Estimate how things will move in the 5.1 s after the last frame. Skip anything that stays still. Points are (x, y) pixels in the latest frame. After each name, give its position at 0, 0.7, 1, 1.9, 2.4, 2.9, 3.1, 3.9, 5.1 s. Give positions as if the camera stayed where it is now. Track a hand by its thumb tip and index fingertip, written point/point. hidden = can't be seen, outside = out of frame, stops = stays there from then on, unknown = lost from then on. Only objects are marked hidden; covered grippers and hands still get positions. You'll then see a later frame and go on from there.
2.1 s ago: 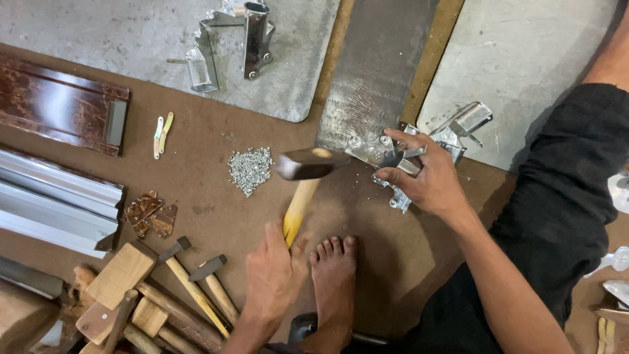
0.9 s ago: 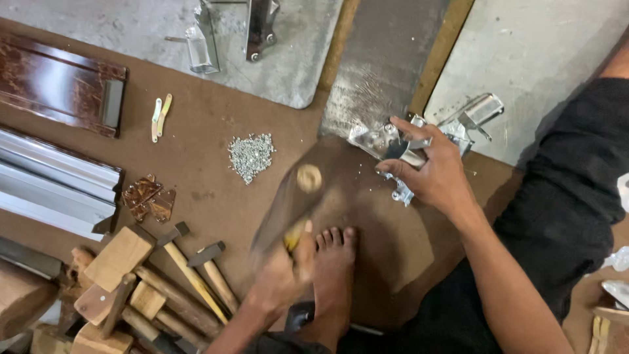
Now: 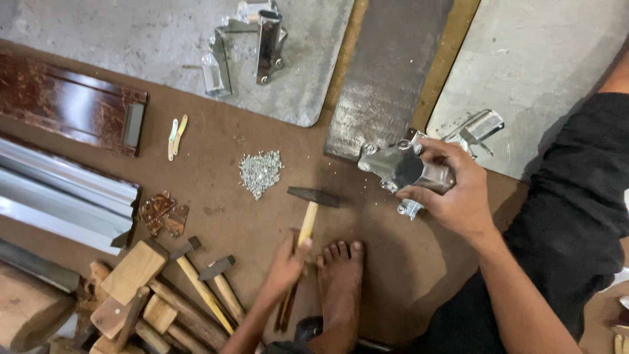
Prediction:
yellow-handled hammer: (306, 234) (333, 195) (311, 230) (303, 240) (303, 240) (306, 220) (332, 245) (307, 207) (256, 167)
shiny metal tube bracket: (405, 167) (399, 163) (409, 164) (453, 179) (431, 162) (385, 149) (387, 150) (383, 144) (248, 19)
left hand: (307, 241)/(306, 240) (329, 214)/(316, 184) (318, 246)/(308, 222) (271, 173)/(277, 162) (329, 183)/(320, 172) (310, 247)/(293, 228) (315, 228)/(303, 213) (324, 250)/(315, 219) (182, 232)/(180, 220)
right hand: (399, 191)/(419, 148) (393, 184)/(406, 150) (412, 190)/(427, 142) (468, 144)/(464, 137) (448, 131)/(456, 137) (387, 125)/(404, 126) (387, 127)/(403, 128) (386, 127)/(403, 131) (487, 170)/(505, 144)

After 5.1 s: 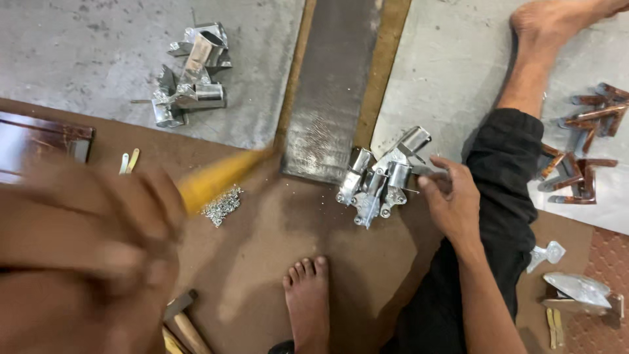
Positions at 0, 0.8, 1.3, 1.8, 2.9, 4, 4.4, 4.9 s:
yellow-handled hammer: (211, 185) (267, 280) (269, 274) (274, 252) (264, 268) (264, 268) (268, 264) (267, 222)
bunch of shiny metal tube brackets: (389, 179) (434, 127) (456, 86) stops
shiny metal tube bracket: (354, 177) (354, 177) (361, 167) (449, 99) (422, 78) stops
petal-shaped metal corner cap: (580, 289) (580, 289) (580, 289) (580, 289) hidden (395, 204) (357, 162) (325, 158)
stack of petal-shaped metal corner caps: (575, 300) (575, 300) (575, 300) (575, 300) hidden (335, 218) stops
left hand: (139, 252)/(135, 244) (271, 294)/(257, 289) (309, 272)/(301, 264) (314, 249)/(307, 233) (206, 198)/(202, 189) (297, 201)/(280, 185) (274, 280)/(259, 264) (261, 239)/(253, 221)
right hand: (422, 179)/(433, 155) (419, 123)/(441, 86) (370, 169)/(366, 137) (487, 61)/(531, 56) unknown

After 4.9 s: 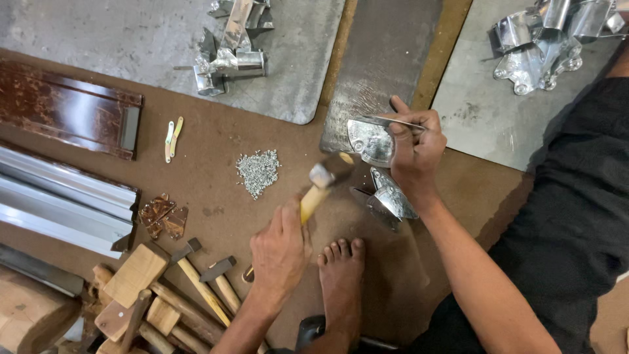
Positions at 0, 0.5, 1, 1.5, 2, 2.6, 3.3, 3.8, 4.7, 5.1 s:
yellow-handled hammer: (311, 204) (319, 205) (319, 189) (292, 262) (295, 243) (295, 243) (297, 236) (315, 215) (315, 239) (293, 242)
petal-shaped metal corner cap: (378, 137) (374, 135) (375, 136) (375, 138) (408, 139) (470, 151) (385, 107) (360, 124) (357, 126) (443, 137)
left hand: (303, 220)/(296, 201) (308, 209)/(303, 186) (316, 209)/(304, 187) (335, 209)/(325, 196) (265, 193)/(260, 180) (299, 174)/(298, 169) (299, 249)/(289, 238) (305, 224)/(294, 202) (320, 245)/(319, 232) (263, 195)/(265, 188)
right hand: (395, 119)/(403, 123) (394, 117)/(399, 120) (391, 115)/(397, 117) (391, 113)/(395, 114) (428, 116)/(422, 115) (470, 145)/(486, 107) (404, 122)/(412, 118) (382, 139)/(386, 126) (382, 138)/(387, 126) (440, 158)/(445, 127)

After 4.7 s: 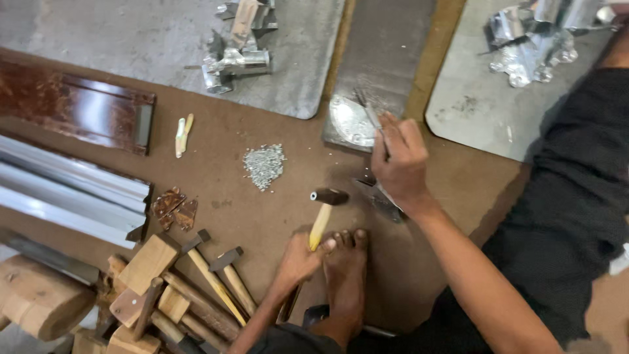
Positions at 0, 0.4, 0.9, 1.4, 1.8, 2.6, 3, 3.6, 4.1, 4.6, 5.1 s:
yellow-handled hammer: (318, 228) (297, 230) (297, 230) (304, 220) (327, 199) (298, 212) (303, 225) (303, 225) (306, 213) (309, 193) (316, 183)
petal-shaped metal corner cap: (356, 117) (448, 126) (411, 142) (385, 148) (383, 147) (410, 135) (438, 118) stops
petal-shaped metal corner cap: (383, 197) (383, 197) (383, 197) (383, 197) (383, 197) (383, 197) (392, 184) (424, 181) (432, 147) (374, 125) (379, 118)
left hand: (323, 236)/(322, 224) (269, 188)/(270, 181) (358, 149)/(354, 140) (311, 238)/(301, 227) (315, 205)/(308, 189) (307, 223)/(297, 212) (259, 174)/(256, 163) (306, 177)/(311, 163) (319, 218)/(304, 196) (310, 216)/(297, 192) (323, 222)/(316, 179)
right hand: (381, 130)/(385, 119) (437, 148)/(442, 119) (429, 140)/(434, 127) (408, 139)/(403, 129) (409, 142)/(399, 131) (439, 145)/(430, 122) (407, 187)/(411, 158) (425, 208)/(446, 169) (452, 136)/(463, 128) (390, 109)/(394, 102) (383, 104)/(388, 99)

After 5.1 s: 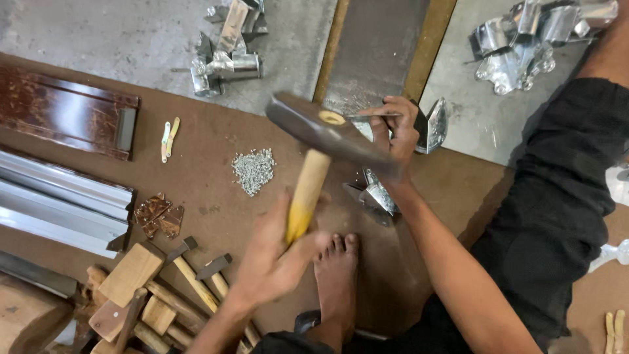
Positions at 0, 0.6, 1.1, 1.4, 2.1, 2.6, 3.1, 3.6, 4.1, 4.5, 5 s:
yellow-handled hammer: (309, 189) (298, 223) (301, 219) (303, 217) (296, 204) (309, 169) (310, 167) (276, 176) (324, 165) (335, 150) (316, 195)
petal-shaped metal corner cap: (369, 124) (352, 138) (430, 152) (440, 115) (352, 115) (342, 119) stops
left hand: (315, 227)/(308, 184) (311, 223)/(302, 215) (378, 123)/(369, 121) (327, 132)/(319, 134) (297, 219)/(288, 199) (306, 172)/(307, 150) (310, 178)/(304, 156) (283, 190)/(262, 180) (308, 186)/(306, 174) (326, 190)/(322, 173) (322, 207)/(316, 203)
right hand: (373, 110)/(378, 105) (356, 129)/(375, 103) (430, 140)/(423, 126) (428, 147)/(425, 139) (369, 125)/(373, 114) (364, 130)/(361, 115) (364, 130)/(362, 115) (363, 132)/(361, 118) (363, 132)/(361, 118) (363, 144)/(361, 120) (361, 129)/(357, 115)

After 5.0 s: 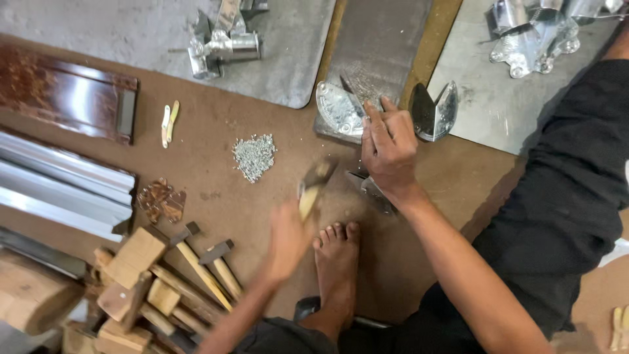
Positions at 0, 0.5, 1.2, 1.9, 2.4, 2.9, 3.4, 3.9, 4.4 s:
yellow-handled hammer: (307, 204) (278, 211) (278, 211) (300, 197) (309, 188) (286, 189) (310, 189) (308, 199) (328, 185)
petal-shaped metal corner cap: (343, 106) (411, 105) (427, 122) (378, 136) (381, 133) (405, 132) (422, 190) (430, 186) (382, 149)
left hand: (323, 204)/(316, 199) (251, 161)/(253, 150) (357, 123)/(357, 109) (307, 219)/(291, 199) (314, 227)/(316, 184) (292, 202)/(283, 188) (312, 204)/(302, 183) (314, 211)/(302, 195) (325, 200)/(319, 178)
right hand: (367, 119)/(363, 103) (422, 140)/(415, 140) (441, 121)/(448, 110) (402, 127)/(397, 120) (403, 130)/(395, 118) (423, 151)/(436, 111) (429, 182)/(437, 172) (419, 220)/(426, 189) (384, 136)/(385, 133)

